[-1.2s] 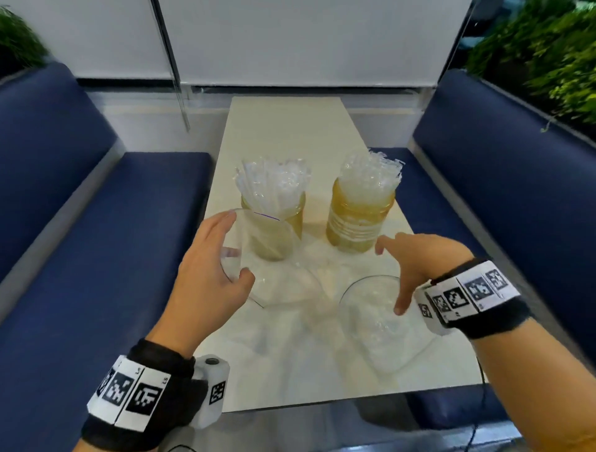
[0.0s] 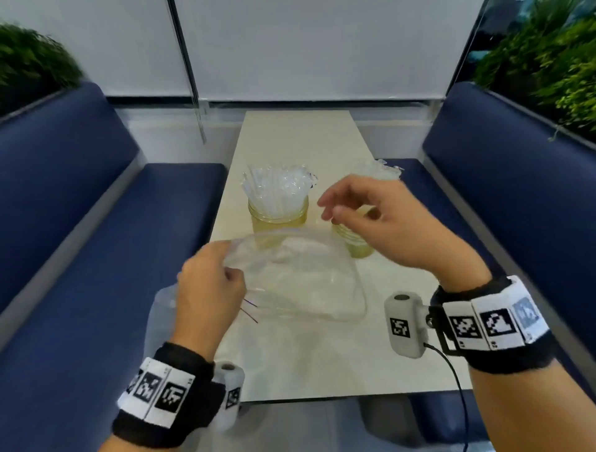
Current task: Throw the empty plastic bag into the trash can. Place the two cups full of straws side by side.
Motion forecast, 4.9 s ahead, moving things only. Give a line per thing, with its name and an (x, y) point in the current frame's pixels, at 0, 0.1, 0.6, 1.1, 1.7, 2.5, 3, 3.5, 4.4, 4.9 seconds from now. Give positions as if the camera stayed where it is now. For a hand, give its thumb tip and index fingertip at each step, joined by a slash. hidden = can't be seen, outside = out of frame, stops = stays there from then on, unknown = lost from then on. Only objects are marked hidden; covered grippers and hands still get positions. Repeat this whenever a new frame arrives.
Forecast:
clear zip plastic bag: (168, 317) (165, 312) (150, 286) (160, 281) (190, 285) (159, 297) (110, 318) (150, 339) (187, 360) hidden
clear zip plastic bag: (298, 275) (268, 261) (299, 322) (273, 314) (296, 298) (183, 286) (137, 316) (160, 336) (187, 360) hidden
left hand: (224, 271)/(239, 245) (194, 260)/(213, 235) (122, 224)/(129, 207) (181, 260)/(195, 206) (140, 247)/(172, 238) (183, 282)/(161, 283) (101, 318)/(101, 296) unknown
right hand: (338, 209)/(323, 205) (360, 233)/(320, 223) (318, 324)/(318, 313) (232, 277)/(229, 218) (249, 254)/(250, 219) (166, 308)/(176, 244) (131, 332)/(116, 291) unknown

